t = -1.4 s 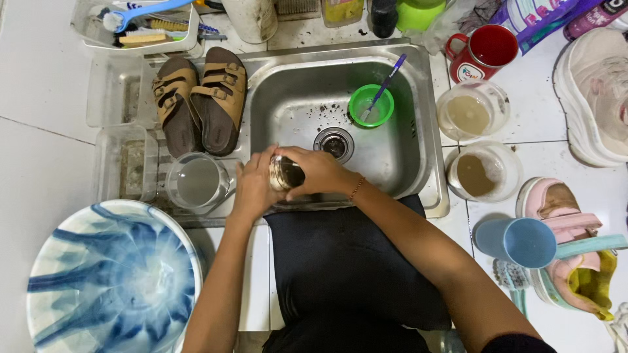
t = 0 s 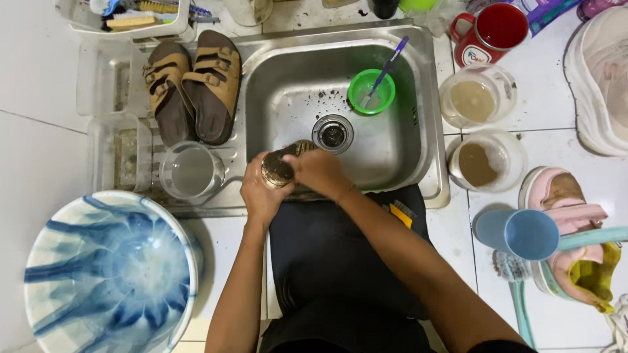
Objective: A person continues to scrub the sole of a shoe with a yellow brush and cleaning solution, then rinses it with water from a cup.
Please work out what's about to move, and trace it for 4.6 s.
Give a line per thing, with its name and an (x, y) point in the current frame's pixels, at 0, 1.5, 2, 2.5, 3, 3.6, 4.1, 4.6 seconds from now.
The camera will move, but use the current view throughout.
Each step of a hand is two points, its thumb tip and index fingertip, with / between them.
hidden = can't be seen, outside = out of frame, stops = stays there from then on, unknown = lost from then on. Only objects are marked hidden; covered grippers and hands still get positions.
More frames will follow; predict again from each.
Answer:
right hand: (282, 158)/(307, 173) (284, 180)/(298, 180) (283, 176)/(302, 191) (283, 179)/(306, 190) (280, 172)/(300, 190) (289, 163)/(307, 175) (295, 163)/(310, 183) (296, 172)/(305, 196)

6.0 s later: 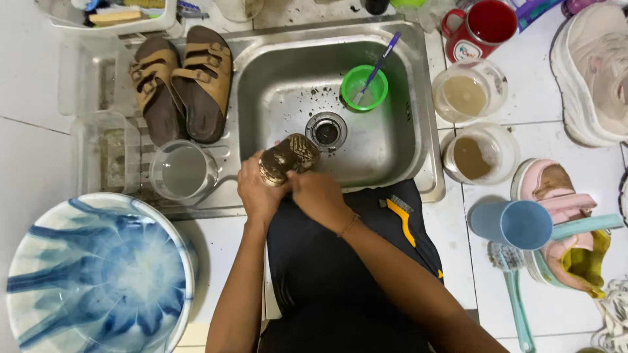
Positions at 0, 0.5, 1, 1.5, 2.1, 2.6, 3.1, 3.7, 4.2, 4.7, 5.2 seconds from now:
right hand: (286, 171)/(300, 193) (289, 164)/(298, 185) (290, 168)/(304, 183) (302, 162)/(313, 174) (291, 167)/(301, 182) (294, 175)/(307, 194) (296, 174)/(302, 184) (293, 153)/(305, 173) stops

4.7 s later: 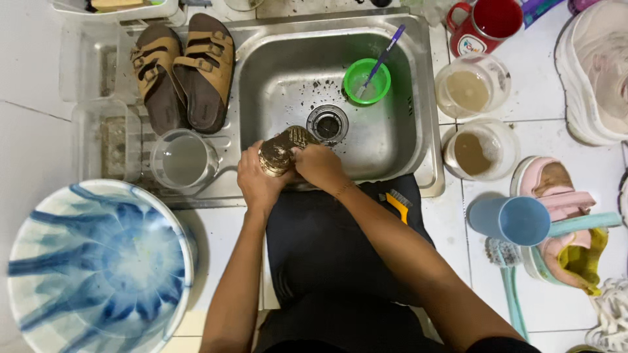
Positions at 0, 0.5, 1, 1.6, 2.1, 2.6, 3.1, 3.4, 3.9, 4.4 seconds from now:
left hand: (291, 171)/(263, 142) (293, 171)/(263, 143) (293, 171)/(263, 143) (288, 167)/(262, 144) (288, 170)/(263, 145) (288, 171)/(261, 144) (277, 164)/(262, 144) (291, 169)/(265, 145) (282, 156)/(264, 150) (294, 171)/(264, 146)
right hand: (292, 151)/(306, 170) (291, 149)/(306, 168) (297, 148)/(311, 166) (276, 155)/(294, 169) (278, 152)/(296, 166) (286, 166)/(286, 161) (278, 167)/(273, 164) (285, 152)/(282, 147) (275, 153)/(275, 154) (287, 147)/(285, 149)

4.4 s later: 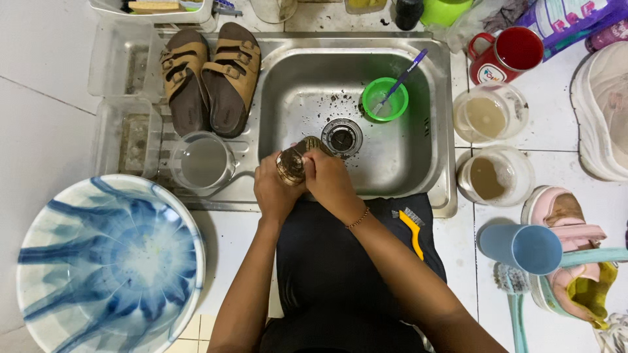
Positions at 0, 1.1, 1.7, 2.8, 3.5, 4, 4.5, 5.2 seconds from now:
right hand: (306, 158)/(304, 159) (309, 157)/(318, 165) (310, 163)/(310, 163) (316, 170)/(318, 169) (313, 160)/(314, 158) (318, 171)/(321, 171) (317, 174)/(311, 174) (327, 169)/(327, 169)

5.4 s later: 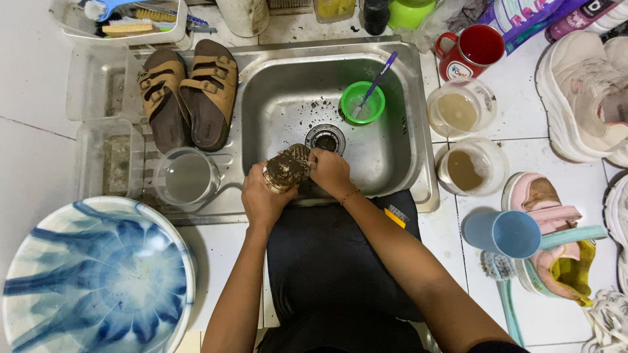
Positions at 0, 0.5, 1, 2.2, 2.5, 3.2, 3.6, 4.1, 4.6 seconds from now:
right hand: (310, 164)/(312, 165) (308, 154)/(315, 163) (312, 169)/(306, 159) (302, 181)/(301, 185) (304, 177)/(307, 182) (302, 178)/(303, 179) (301, 182)/(303, 188) (306, 178)/(311, 181) (308, 173)/(310, 174)

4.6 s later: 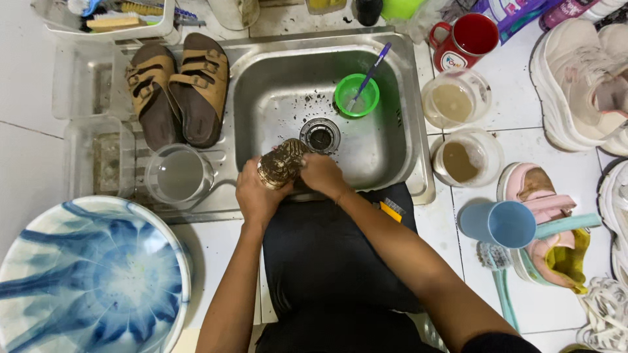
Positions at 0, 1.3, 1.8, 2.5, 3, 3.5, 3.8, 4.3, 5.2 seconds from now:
right hand: (304, 169)/(306, 169) (309, 173)/(314, 178) (304, 177)/(306, 180) (303, 177)/(307, 183) (303, 174)/(301, 174) (306, 179)/(307, 185) (300, 161)/(299, 170) (289, 163)/(290, 168) (284, 162)/(286, 161)

